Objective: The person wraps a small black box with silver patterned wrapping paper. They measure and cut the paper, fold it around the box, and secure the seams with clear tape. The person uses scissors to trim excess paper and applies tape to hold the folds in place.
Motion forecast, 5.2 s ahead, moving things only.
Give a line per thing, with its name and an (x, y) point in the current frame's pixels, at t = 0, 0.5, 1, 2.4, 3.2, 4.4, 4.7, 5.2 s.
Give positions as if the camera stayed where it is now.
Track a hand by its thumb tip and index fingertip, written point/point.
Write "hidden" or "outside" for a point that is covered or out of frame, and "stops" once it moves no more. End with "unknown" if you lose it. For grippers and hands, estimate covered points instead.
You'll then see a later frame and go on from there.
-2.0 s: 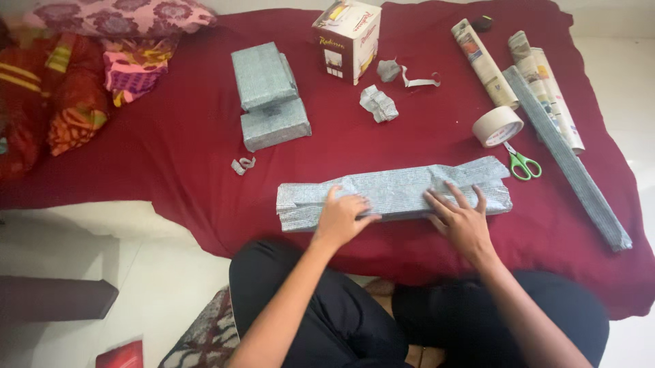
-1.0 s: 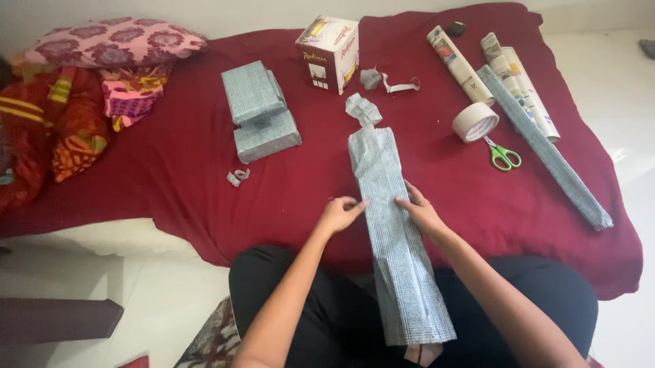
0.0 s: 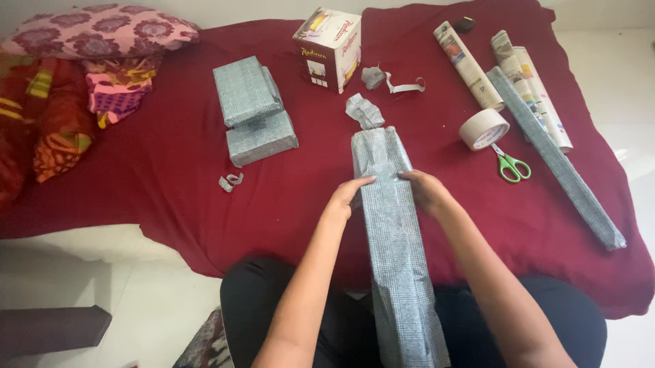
long box wrapped in silver patterned paper: (397, 245) (398, 260) (396, 253) stops
left hand: (372, 177)/(374, 180) (360, 186)/(361, 195) (368, 187)/(349, 188) (357, 188)/(359, 188) (357, 181)/(369, 182) (373, 179)/(371, 180) (372, 177)/(371, 179) (376, 183)/(374, 183)
right hand: (401, 172)/(392, 174) (407, 184)/(399, 187) (397, 182)/(398, 182) (409, 180)/(406, 178) (408, 173)/(391, 177) (392, 173)/(394, 172) (387, 184)/(393, 172) (391, 181)/(390, 178)

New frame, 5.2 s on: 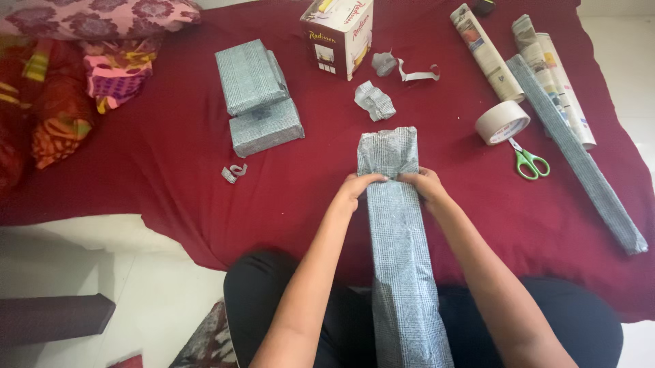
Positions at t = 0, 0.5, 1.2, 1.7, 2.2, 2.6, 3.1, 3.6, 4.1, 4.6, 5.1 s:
long box wrapped in silver patterned paper: (400, 250) (399, 252) (399, 251) (399, 252) (400, 252) (399, 252) (399, 256) (400, 263) (402, 270) (409, 278) (433, 228)
left hand: (384, 178)/(382, 177) (381, 180)/(378, 176) (362, 186)/(358, 184) (362, 182)/(360, 174) (366, 181)/(362, 181) (368, 186)/(361, 178) (371, 186)/(367, 179) (371, 186)/(366, 186) (366, 198)/(375, 179) (365, 207)/(371, 182) (365, 218)/(348, 203)
right hand: (400, 176)/(399, 173) (411, 174)/(402, 171) (411, 177)/(411, 171) (409, 176)/(414, 168) (407, 173)/(411, 175) (406, 175)/(410, 177) (406, 186)/(407, 172) (403, 185)/(399, 172) (410, 192)/(401, 184) (401, 193)/(391, 182) (367, 181)/(358, 177)

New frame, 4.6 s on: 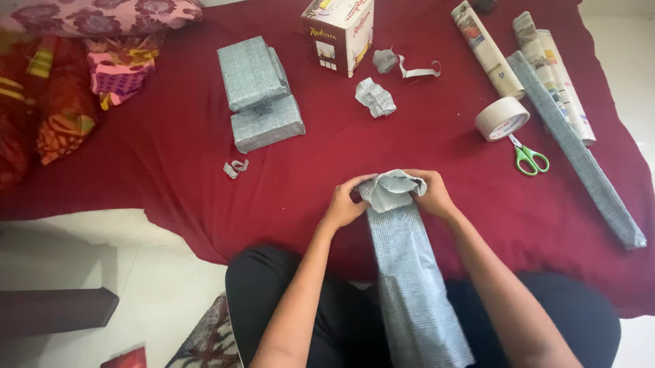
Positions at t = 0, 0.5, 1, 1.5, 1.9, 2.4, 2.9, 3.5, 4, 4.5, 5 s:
long box wrapped in silver patterned paper: (411, 271) (436, 221) (456, 220) (460, 216) (445, 207) (407, 191) (407, 187) (407, 185) (404, 184) (407, 185) (410, 187)
left hand: (369, 200)/(375, 175) (369, 211)/(352, 196) (375, 224)/(358, 199) (359, 204)/(359, 190) (354, 220)/(365, 180) (375, 254)/(361, 222) (397, 260)/(383, 234) (386, 241)/(395, 224) (387, 244)/(395, 231) (379, 224)/(384, 216) (368, 217)/(374, 210)
right hand: (405, 187)/(395, 176) (371, 174)/(362, 171) (406, 212)/(414, 200) (424, 239)/(407, 219) (429, 243)/(405, 230) (434, 231)/(412, 222) (441, 251)/(437, 234) (430, 245)/(417, 237) (429, 238)/(418, 228) (470, 206)/(461, 205) (525, 168)/(542, 169)

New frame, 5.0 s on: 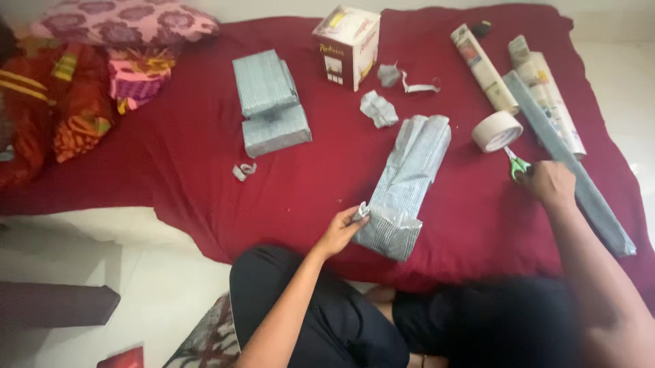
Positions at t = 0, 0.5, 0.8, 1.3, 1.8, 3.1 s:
green-handled scissors: (519, 165) (546, 238) (475, 258) (445, 248) (447, 246) (431, 242)
left hand: (366, 217)/(371, 210) (366, 209)/(364, 209) (368, 208)/(364, 209) (367, 209)/(365, 209) (367, 229)/(362, 191) (377, 237)/(378, 202)
right hand: (514, 173)/(530, 175) (557, 254)/(553, 251) (484, 281)/(483, 262) (456, 269)/(462, 253) (462, 265)/(460, 251) (450, 254)/(455, 250)

